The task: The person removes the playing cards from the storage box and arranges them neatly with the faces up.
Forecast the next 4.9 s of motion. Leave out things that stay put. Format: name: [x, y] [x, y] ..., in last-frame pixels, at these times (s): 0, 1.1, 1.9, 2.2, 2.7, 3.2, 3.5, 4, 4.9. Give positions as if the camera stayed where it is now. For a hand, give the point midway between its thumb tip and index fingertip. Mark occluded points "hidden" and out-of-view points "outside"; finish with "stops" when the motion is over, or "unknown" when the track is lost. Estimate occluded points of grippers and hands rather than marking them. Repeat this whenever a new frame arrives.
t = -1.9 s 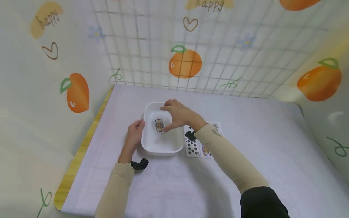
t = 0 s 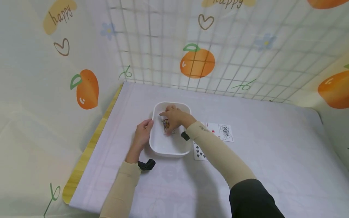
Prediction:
face playing card: [167, 126] [166, 126] [167, 123] [170, 122] [177, 121] [187, 122] [191, 122] [199, 122] [222, 131]
right hand: [174, 124] [174, 125] [177, 123] [180, 122] [187, 122] [197, 122] [200, 123] [208, 124] [230, 133]

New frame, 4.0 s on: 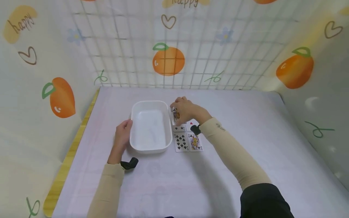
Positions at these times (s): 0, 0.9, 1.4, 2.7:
face playing card: [176, 115] [197, 120] [207, 125] [207, 138]
right hand: [184, 116] [204, 122] [214, 127] [216, 138]

